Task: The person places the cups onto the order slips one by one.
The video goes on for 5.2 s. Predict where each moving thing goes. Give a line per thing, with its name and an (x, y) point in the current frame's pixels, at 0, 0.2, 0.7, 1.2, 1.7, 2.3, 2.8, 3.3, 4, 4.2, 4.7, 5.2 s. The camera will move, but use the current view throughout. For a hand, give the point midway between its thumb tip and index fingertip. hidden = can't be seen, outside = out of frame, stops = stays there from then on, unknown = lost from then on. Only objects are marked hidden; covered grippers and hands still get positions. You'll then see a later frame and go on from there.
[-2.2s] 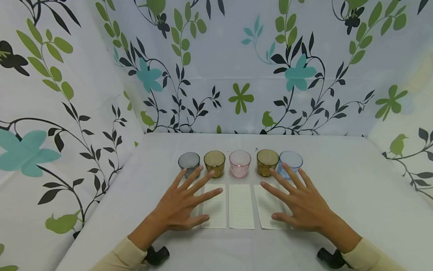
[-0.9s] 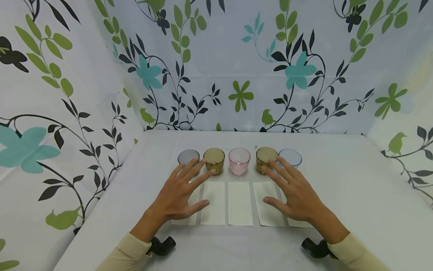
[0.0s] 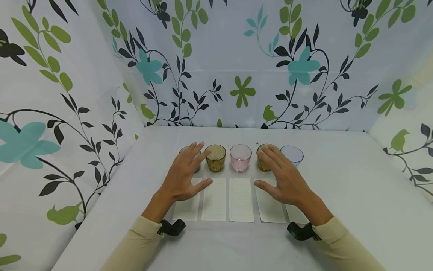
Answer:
pink glass cup: (240, 157) (240, 157) (240, 157) (240, 157) (240, 157) (240, 157) (240, 157) (240, 157) (240, 157) (240, 158) (239, 154) (240, 148)
left hand: (207, 165) (205, 161) (201, 155) (197, 153) (193, 151) (187, 150) (187, 152) stops
right hand: (252, 167) (252, 163) (250, 159) (242, 155) (239, 149) (236, 147) (235, 148) (237, 151) (238, 151) (237, 152) (235, 149) (235, 142)

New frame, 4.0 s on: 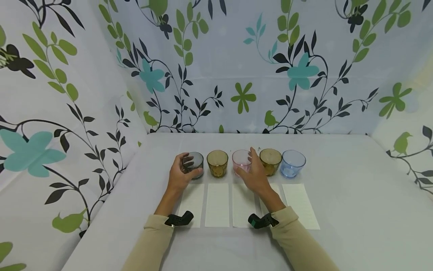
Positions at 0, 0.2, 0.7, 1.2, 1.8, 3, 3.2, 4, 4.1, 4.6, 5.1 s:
pink glass cup: (242, 163) (242, 162) (241, 158) (242, 152) (233, 146) (231, 148) (231, 148) (225, 156) (225, 157) (226, 160) (231, 165)
right hand: (239, 156) (239, 157) (237, 153) (237, 147) (229, 142) (226, 144) (226, 144) (220, 152) (219, 153) (220, 157) (227, 161)

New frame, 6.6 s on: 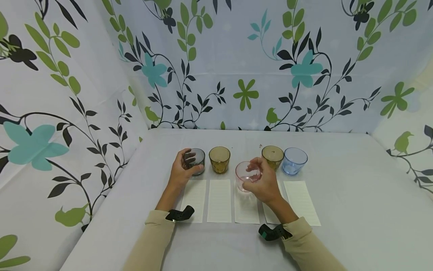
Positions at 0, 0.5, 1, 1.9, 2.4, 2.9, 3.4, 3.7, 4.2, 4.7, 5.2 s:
gray glass cup: (194, 162) (194, 162) (194, 162) (193, 162) (191, 161) (191, 161) (192, 166) (193, 171) (193, 176) (194, 179) (194, 179)
left hand: (193, 157) (193, 157) (193, 158) (192, 157) (190, 156) (190, 157) (192, 162) (195, 166) (196, 171) (197, 174) (196, 175)
right hand: (243, 173) (243, 176) (243, 177) (241, 178) (239, 176) (239, 171) (240, 167) (241, 167) (238, 161) (237, 152) (232, 146)

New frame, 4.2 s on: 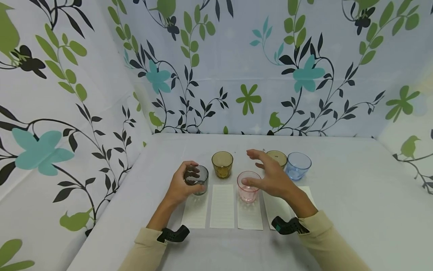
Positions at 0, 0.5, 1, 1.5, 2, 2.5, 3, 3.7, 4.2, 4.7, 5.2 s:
right hand: (241, 165) (239, 156) (235, 150) (226, 152) (223, 153) (217, 153) (213, 154) (215, 158) stops

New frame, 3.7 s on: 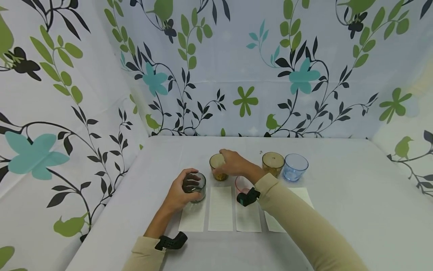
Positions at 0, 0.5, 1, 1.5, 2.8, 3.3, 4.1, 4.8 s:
amber glass cup: (220, 166) (220, 166) (220, 167) (220, 166) (219, 162) (219, 165) (221, 173) (218, 180)
right hand: (213, 160) (214, 160) (214, 161) (214, 161) (213, 157) (213, 161) (215, 168) (213, 175)

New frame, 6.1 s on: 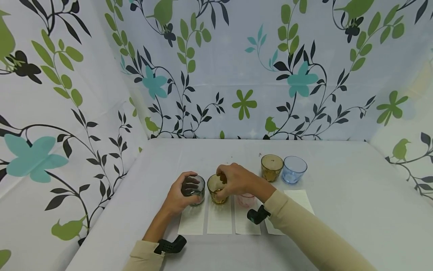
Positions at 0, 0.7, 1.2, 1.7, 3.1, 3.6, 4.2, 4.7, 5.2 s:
right hand: (213, 187) (214, 173) (233, 158) (250, 151) (262, 159) (261, 162) (262, 163) (262, 161) (262, 158)

